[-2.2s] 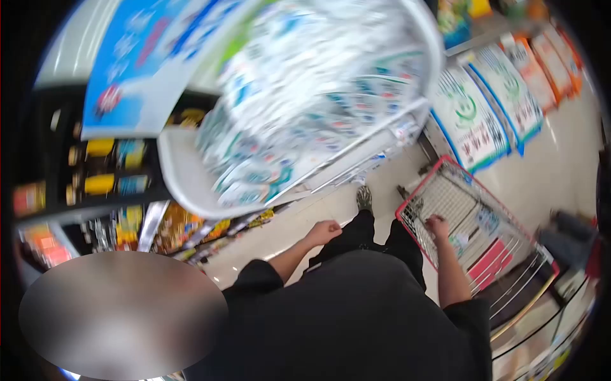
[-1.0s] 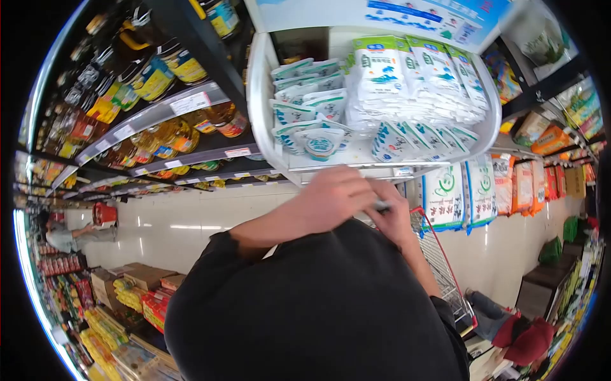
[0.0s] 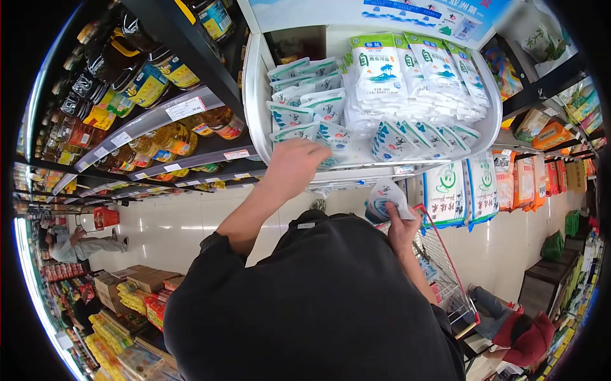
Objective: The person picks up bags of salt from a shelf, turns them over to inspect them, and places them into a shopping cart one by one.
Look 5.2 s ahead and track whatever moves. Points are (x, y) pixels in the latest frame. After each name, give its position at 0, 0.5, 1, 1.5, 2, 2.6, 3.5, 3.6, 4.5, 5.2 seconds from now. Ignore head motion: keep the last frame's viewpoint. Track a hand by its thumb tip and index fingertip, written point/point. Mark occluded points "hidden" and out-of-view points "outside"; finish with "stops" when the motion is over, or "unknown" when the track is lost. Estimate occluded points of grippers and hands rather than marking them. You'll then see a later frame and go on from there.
white and teal salt bag: (386, 203) (393, 214) (385, 210) (375, 212) (373, 213) (380, 211) (397, 237) (400, 242) (416, 255) (405, 282)
white and teal salt bag: (317, 158) (383, 211) (373, 209) (369, 208) (367, 211) (383, 207) (403, 234) (406, 240) (418, 256) (405, 282)
white and teal salt bag: (334, 137) (334, 137) (334, 137) (339, 141) (371, 193) (390, 199) (416, 231) (419, 236) (421, 256) (405, 282)
white and teal salt bag: (294, 134) (294, 134) (294, 134) (294, 134) (294, 134) (321, 145) (444, 240) (447, 246) (430, 260) (407, 282)
left hand: (314, 156)/(323, 150) (387, 200)/(390, 198) (382, 196)/(388, 194) (332, 126)/(334, 124) (365, 197)/(373, 191) (311, 150)/(312, 148) (417, 230)/(423, 237) (420, 238)/(425, 246) (434, 249)/(442, 249) (298, 246)/(295, 244)
right hand: (388, 203)/(386, 197) (385, 207)/(381, 201) (385, 205)/(386, 191) (381, 210)/(379, 198) (372, 215)/(371, 200) (403, 202)/(401, 195) (415, 245)/(420, 235) (417, 255)/(426, 245) (425, 267)/(424, 269) (406, 285)/(399, 292)

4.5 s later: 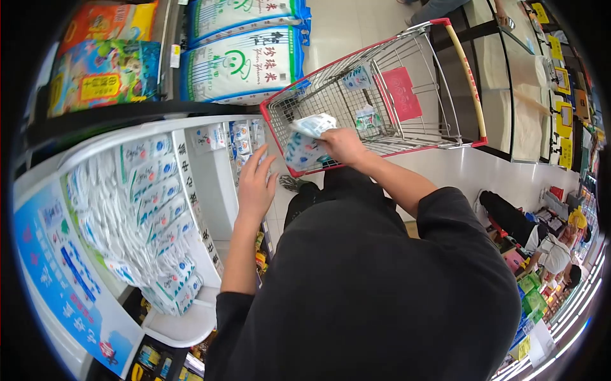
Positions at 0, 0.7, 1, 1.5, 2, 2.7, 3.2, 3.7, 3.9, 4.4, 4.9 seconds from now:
white and teal salt bag: (306, 148) (370, 108) (370, 106) hidden hidden hidden hidden hidden hidden hidden hidden
white and teal salt bag: (308, 143) (370, 108) (370, 106) hidden hidden hidden hidden hidden hidden hidden hidden
white and teal salt bag: (309, 138) (371, 106) (370, 105) hidden hidden hidden hidden hidden hidden hidden hidden
white and teal salt bag: (311, 133) (371, 105) (370, 104) hidden hidden hidden hidden hidden hidden hidden hidden
bunch of teal salt bags: hidden hidden hidden (173, 282) (172, 288) (169, 320) (230, 292) (228, 277) (229, 277) (226, 272) (299, 175)
bunch of teal salt bags: hidden hidden hidden (186, 297) (186, 297) (186, 297) (186, 297) (184, 292) (187, 285) (188, 287) (250, 241)
left hand: (274, 171)/(273, 158) (295, 264)/(295, 264) (293, 249)/(291, 249) (246, 264)/(243, 262) (167, 306)/(155, 312) (168, 347)/(169, 349) (210, 332)/(207, 334) (175, 320)/(168, 319) (176, 314)/(176, 311) (184, 317)/(185, 320) (233, 273)/(228, 273)
right hand: (320, 144)/(324, 141) (372, 111)/(380, 119) (366, 123)/(367, 123) (299, 138)/(301, 139) (262, 194)/(266, 191) (243, 256)/(225, 242) (224, 313)/(207, 316) (220, 303)/(209, 307) (227, 300)/(209, 310) (221, 292)/(209, 296) (303, 187)/(309, 181)

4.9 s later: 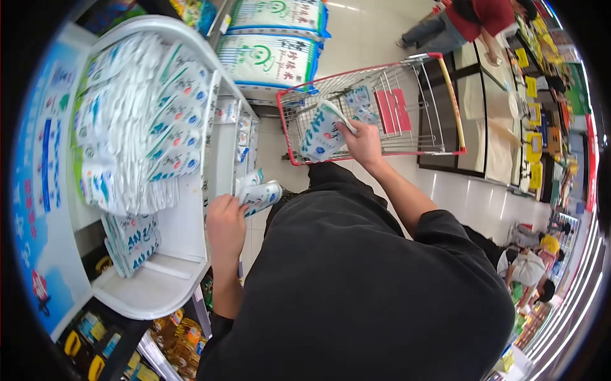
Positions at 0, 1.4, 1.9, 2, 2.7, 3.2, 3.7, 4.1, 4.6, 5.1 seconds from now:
bunch of teal salt bags: (323, 133) (369, 108) (369, 108) (369, 108) hidden hidden hidden hidden hidden hidden
bunch of teal salt bags: (258, 193) (329, 136) (320, 129) (334, 124) hidden hidden hidden hidden hidden hidden
bunch of teal salt bags: (175, 160) (175, 160) (175, 160) (175, 160) (175, 160) (178, 154) (190, 149) (285, 169) (321, 142) (348, 133)
bunch of teal salt bags: hidden hidden hidden hidden hidden (169, 120) (169, 120) (169, 120) (183, 109) (213, 87)
left hand: (244, 207)/(238, 205) (337, 128)/(337, 128) (321, 119)/(319, 109) (309, 149)/(304, 140) (277, 203)/(269, 201) (157, 169)/(142, 150) (169, 173)/(165, 171) (265, 166)/(262, 159) (173, 113)/(164, 108) (184, 95)/(188, 87)
right hand: (339, 126)/(342, 125) (353, 115)/(347, 96) (334, 117)/(334, 119) (344, 114)/(344, 116) (328, 125)/(329, 128) (341, 133)/(340, 135) (297, 144)/(295, 121) (287, 161)/(271, 154) (335, 137)/(328, 127) (361, 126)/(357, 121)

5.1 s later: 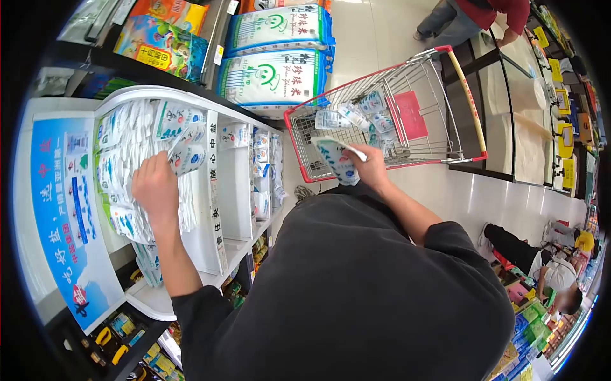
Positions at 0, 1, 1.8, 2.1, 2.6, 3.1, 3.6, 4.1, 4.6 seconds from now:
bunch of teal salt bags: (339, 159) (367, 139) (372, 136) (372, 136) hidden hidden hidden hidden hidden
bunch of teal salt bags: (185, 154) (341, 116) hidden hidden hidden hidden hidden hidden hidden
bunch of teal salt bags: (180, 120) (180, 120) (180, 120) (180, 120) (185, 132) (262, 197) (272, 205) (288, 167) (358, 140)
bunch of teal salt bags: (158, 260) (158, 260) (158, 260) (158, 260) (158, 260) (158, 260) (155, 257) (173, 269) (229, 262)
left hand: (166, 163)/(166, 158) (343, 120)/(339, 122) (286, 158)/(285, 157) (179, 150)/(166, 142) (173, 150)/(172, 146) (186, 256)/(181, 255) (149, 272)/(148, 271) (158, 283)/(159, 287) (204, 267)/(198, 270)
right hand: (347, 154)/(343, 149) (373, 136)/(376, 141) (370, 142)/(369, 145) (377, 155)/(378, 154) (335, 155)/(336, 147) (244, 222)/(241, 215) (260, 227)/(261, 222) (281, 173)/(281, 170) (351, 139)/(358, 143)

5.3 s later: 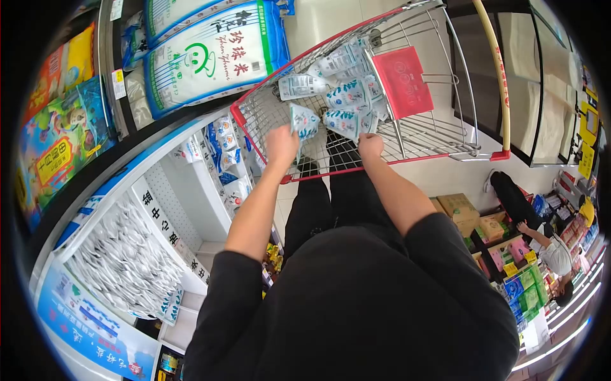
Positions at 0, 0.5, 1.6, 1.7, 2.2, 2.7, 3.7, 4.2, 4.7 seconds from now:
white and teal salt bag: (172, 305) (172, 305) (164, 304) (176, 311) (212, 317) (268, 187) (331, 148) hidden hidden
left hand: (296, 132)/(290, 134) (335, 147)/(333, 145) (174, 320)/(174, 318) (179, 329)/(180, 327) (206, 343)/(204, 342) (274, 238)/(271, 236) (193, 280)/(190, 278) (137, 327)/(136, 317) (136, 324)/(136, 317)
right hand: (360, 135)/(364, 137) (355, 157)/(359, 157) (299, 176)/(304, 171) (314, 168)/(318, 165) (208, 342)/(229, 328) (273, 202)/(276, 209) (329, 123)/(327, 121) (284, 186)/(284, 173) (289, 185)/(290, 174)

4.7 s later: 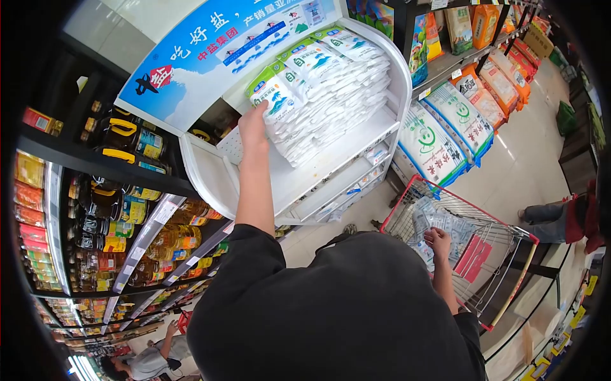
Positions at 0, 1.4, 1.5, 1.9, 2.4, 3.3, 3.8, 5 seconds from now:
green-topped white salt bag: (273, 98) (403, 187) (399, 192) (400, 186) (394, 187) (426, 200) (425, 210) (418, 203)
green-topped white salt bag: (310, 63) (310, 63) (310, 63) (310, 63) (310, 63) (310, 63) (323, 55) (427, 196)
left hand: (266, 104)/(266, 105) (397, 180)/(400, 164) (399, 180)/(401, 167) (398, 167)/(399, 164) (393, 160)/(395, 164) (285, 68)/(288, 71) (313, 45)/(307, 49) (425, 200)/(424, 177)
right hand: (433, 229)/(432, 227) (398, 204)/(398, 191) (395, 209)/(394, 199) (398, 208)/(398, 202) (397, 207)/(396, 200) (428, 214)/(427, 200) (430, 217)/(429, 204) (419, 208)/(423, 191)

